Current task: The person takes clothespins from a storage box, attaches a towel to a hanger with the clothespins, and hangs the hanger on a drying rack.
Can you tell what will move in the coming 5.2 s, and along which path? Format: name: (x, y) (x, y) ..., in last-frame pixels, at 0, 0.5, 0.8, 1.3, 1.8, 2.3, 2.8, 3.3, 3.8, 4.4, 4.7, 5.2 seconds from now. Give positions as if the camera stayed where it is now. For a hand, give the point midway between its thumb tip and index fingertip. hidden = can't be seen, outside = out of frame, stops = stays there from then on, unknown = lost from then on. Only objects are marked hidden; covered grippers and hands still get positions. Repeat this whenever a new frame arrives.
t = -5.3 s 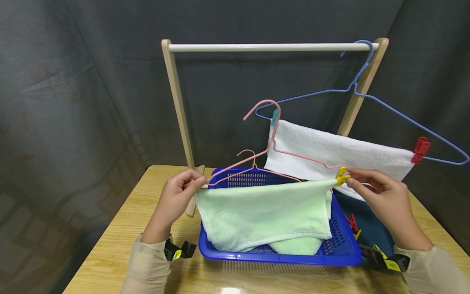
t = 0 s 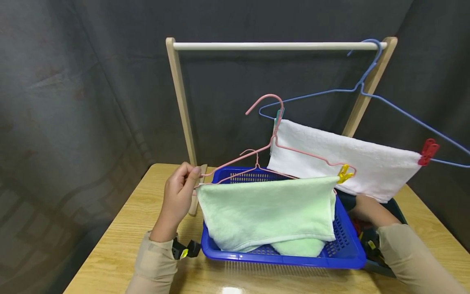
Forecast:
red clothespin: (356, 226) (356, 226) (359, 221) (362, 215) (358, 212) (352, 209) (341, 203) (329, 197) (316, 189) (293, 187) (285, 186) (269, 183)

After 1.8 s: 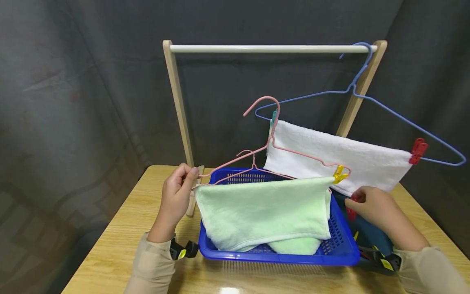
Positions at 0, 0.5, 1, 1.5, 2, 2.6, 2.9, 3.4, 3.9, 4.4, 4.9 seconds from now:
red clothespin: (352, 210) (346, 207) (335, 201) (324, 196) (311, 188) (289, 187) (281, 185) (265, 183) (249, 180) (236, 176) (229, 176)
right hand: (356, 204) (350, 199) (338, 195) (327, 190) (317, 182) (295, 180) (287, 178) (270, 177) (254, 177) (242, 175) (236, 175)

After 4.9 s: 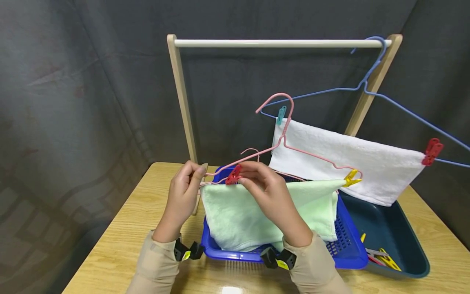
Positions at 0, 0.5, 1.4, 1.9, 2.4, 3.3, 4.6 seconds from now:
pink wire hanger: (282, 145) (282, 145) (282, 144) (283, 144) (283, 144) (284, 145) (293, 154)
light green towel: (267, 218) (290, 206) (289, 206) (286, 206) (283, 207) (283, 210) (287, 214)
yellow clothespin: (352, 178) (352, 178) (352, 179) (349, 176) (347, 172) (351, 177) (352, 189)
red clothespin: (234, 176) (225, 178) (220, 182) (218, 183) (215, 182) stops
right hand: (241, 174) (232, 180) (227, 183) (225, 184) (221, 184) (218, 186) (216, 187)

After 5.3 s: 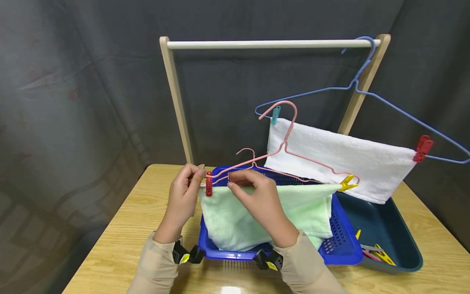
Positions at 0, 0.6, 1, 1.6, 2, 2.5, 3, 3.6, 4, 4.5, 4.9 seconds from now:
pink wire hanger: (283, 149) (277, 146) (278, 147) (279, 147) (279, 147) (278, 147) (278, 146) (284, 139) (292, 131) (301, 118) hidden
light green towel: (289, 208) (265, 214) (267, 213) (266, 214) (267, 215) (267, 215) (267, 215) (272, 211) (281, 204) (290, 196) hidden
yellow clothespin: (347, 184) (345, 181) (345, 181) (346, 181) (348, 182) (352, 184) (356, 184) (366, 182) (380, 177) (391, 170) hidden
red clothespin: (209, 184) (206, 183) (206, 183) (206, 183) (206, 184) (205, 184) (204, 184) (208, 176) (216, 167) (223, 155) hidden
left hand: (204, 176) (201, 175) (201, 174) (201, 175) (201, 175) (201, 174) (200, 174) (196, 169) (191, 166) (195, 174) unknown
right hand: (230, 182) (259, 175) (285, 162) (293, 152) (294, 152) (295, 154) (295, 154) (303, 148) (313, 139) (325, 127) unknown

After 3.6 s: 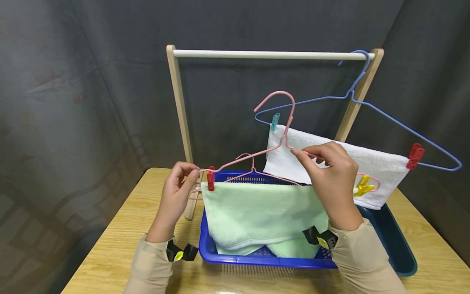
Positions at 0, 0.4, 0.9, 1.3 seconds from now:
pink wire hanger: (284, 144) (292, 136) (301, 124) hidden
light green towel: (273, 214) (282, 207) (290, 199) hidden
yellow clothespin: (363, 186) (377, 181) (387, 174) hidden
red clothespin: (211, 179) (218, 170) (226, 159) hidden
right hand: (303, 153) (313, 145) (324, 133) unknown

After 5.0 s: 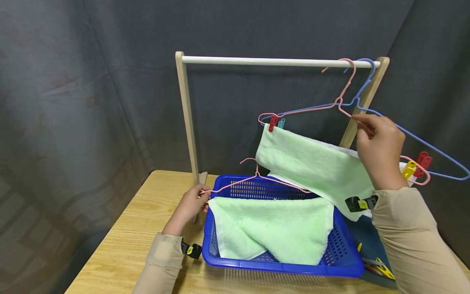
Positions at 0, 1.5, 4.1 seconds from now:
right hand: (364, 119) (380, 161) (356, 241)

